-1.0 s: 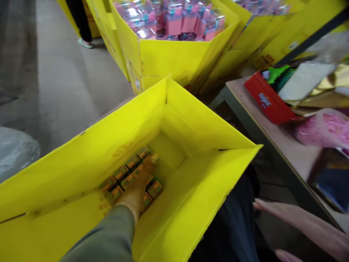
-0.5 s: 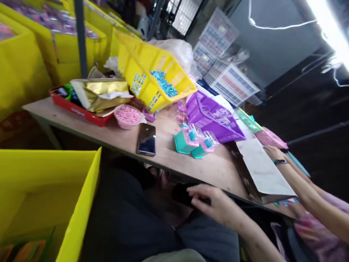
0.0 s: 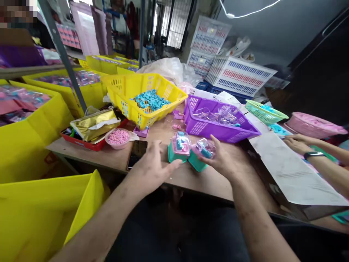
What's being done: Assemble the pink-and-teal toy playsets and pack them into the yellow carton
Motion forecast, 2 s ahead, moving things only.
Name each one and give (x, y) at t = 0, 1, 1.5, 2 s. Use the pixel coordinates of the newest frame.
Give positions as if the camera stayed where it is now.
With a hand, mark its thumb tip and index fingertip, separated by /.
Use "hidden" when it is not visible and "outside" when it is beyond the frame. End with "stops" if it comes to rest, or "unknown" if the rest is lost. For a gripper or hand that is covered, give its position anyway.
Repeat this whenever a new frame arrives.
pink-and-teal toy playset with clear lid: (179, 148) (168, 147) outside hidden
pink-and-teal toy playset with clear lid: (201, 154) (190, 150) (4, 213) (73, 242)
left hand: (177, 162)/(161, 144) (176, 141)/(168, 141) outside unknown
right hand: (197, 155)/(209, 136) (182, 158)/(196, 133) outside outside/(67, 231)

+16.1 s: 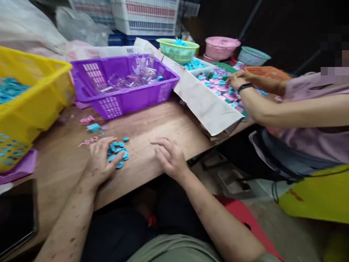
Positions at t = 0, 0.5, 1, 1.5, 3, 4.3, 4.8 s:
teal oval plastic piece: hidden hidden hidden hidden (106, 149) (94, 174) (94, 177)
left hand: (123, 151)/(122, 140) (122, 152)/(125, 149) (109, 149)/(113, 149) (109, 158)/(115, 154) (99, 153)/(105, 148) (83, 174)/(92, 170) (86, 180)/(96, 175)
right hand: (159, 149)/(152, 145) (162, 160)/(158, 155) (131, 151)/(126, 148) (126, 153)/(121, 153) (124, 159)/(121, 161) (123, 154)/(122, 153) (124, 154)/(122, 153)

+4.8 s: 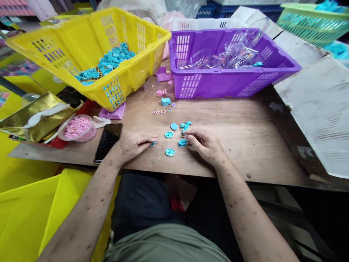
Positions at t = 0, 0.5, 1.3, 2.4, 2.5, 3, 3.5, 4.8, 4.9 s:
teal oval plastic piece: (174, 126) (174, 126) (174, 126) (174, 126) (174, 126) (171, 129) (164, 130) (161, 130) (161, 130)
small teal plastic insert: hidden hidden hidden (195, 129) (195, 129) (177, 151) (176, 149) (168, 150) (168, 150)
left hand: (150, 143)/(157, 143) (150, 145)/(152, 145) (170, 123)/(173, 121) (170, 121)/(177, 119) (171, 122)/(176, 120) (168, 125)/(175, 128) (163, 128)/(171, 132) (163, 126)/(163, 125) (163, 126)/(163, 125)
right hand: (187, 136)/(183, 134) (185, 134)/(180, 131) (192, 131)/(190, 127) (196, 132)/(192, 127) (197, 133)/(193, 127) (178, 155)/(173, 150) (180, 152)/(175, 149) (170, 153)/(166, 155) (171, 153)/(167, 154)

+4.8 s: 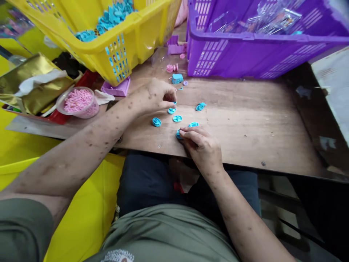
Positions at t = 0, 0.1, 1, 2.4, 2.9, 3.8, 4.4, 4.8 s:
small teal plastic insert: hidden hidden hidden hidden hidden (183, 110) (176, 115) (175, 117)
left hand: (173, 106)/(173, 105) (173, 106)/(173, 105) (172, 109)/(173, 108) (172, 112)/(175, 112) (178, 135)/(183, 135) (163, 110)/(164, 113) (159, 116)/(157, 118) (158, 116)/(156, 118)
right hand: (182, 135)/(177, 137) (182, 135)/(177, 136) (185, 136)/(178, 133) (183, 136)/(177, 138) (189, 140)/(181, 134) (185, 110)/(181, 108) (179, 115)/(175, 114) (178, 116)/(174, 118)

